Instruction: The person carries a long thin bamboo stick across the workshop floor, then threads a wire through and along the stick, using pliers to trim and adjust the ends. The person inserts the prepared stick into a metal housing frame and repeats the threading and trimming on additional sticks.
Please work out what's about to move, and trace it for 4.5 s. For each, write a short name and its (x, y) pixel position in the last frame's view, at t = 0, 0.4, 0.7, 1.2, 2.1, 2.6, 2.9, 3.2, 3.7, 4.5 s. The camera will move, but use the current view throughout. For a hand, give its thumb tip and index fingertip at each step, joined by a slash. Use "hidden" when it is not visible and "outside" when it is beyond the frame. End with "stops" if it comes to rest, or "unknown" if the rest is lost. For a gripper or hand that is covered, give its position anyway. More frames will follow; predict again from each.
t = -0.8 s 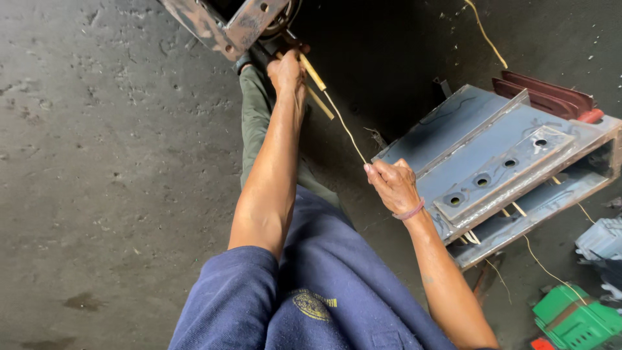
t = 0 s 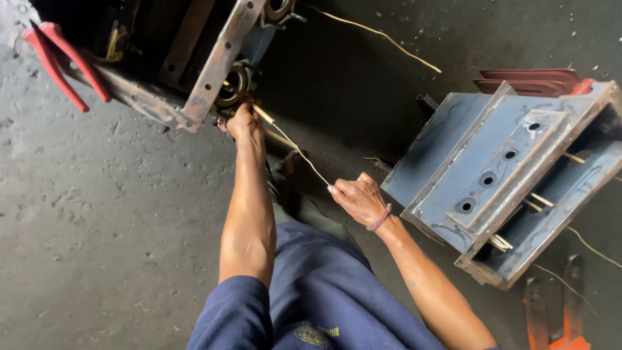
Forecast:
thin yellow bamboo stick: (278, 138) (293, 198) (325, 148) (345, 100) (303, 71) (291, 76) (292, 68) (346, 95) (387, 103) (459, 103)
thin yellow bamboo stick: (257, 109) (247, 100) stops
thin pale wire: (299, 153) (306, 150) (308, 166) stops
thin pale wire: (379, 33) (379, 33) (379, 33) (379, 33) (379, 33) (379, 33) (379, 33) (379, 33) (379, 33) (356, 51)
left hand: (247, 90)/(246, 90) (254, 136)/(274, 142) (292, 98)/(309, 98) (303, 73)/(312, 70) (276, 48)/(282, 44) (266, 47)/(273, 46) (265, 42)/(274, 41) (321, 80)/(322, 76) (357, 113)/(356, 113) (406, 75)/(408, 76)
right hand: (332, 188)/(345, 197) (341, 182)/(344, 176) (343, 171)/(345, 165) (373, 120)/(380, 113) (355, 69)/(357, 71) (383, 69)/(387, 76) (385, 62)/(393, 51) (363, 91)/(370, 80) (407, 85)/(415, 80) (442, 87)/(443, 84)

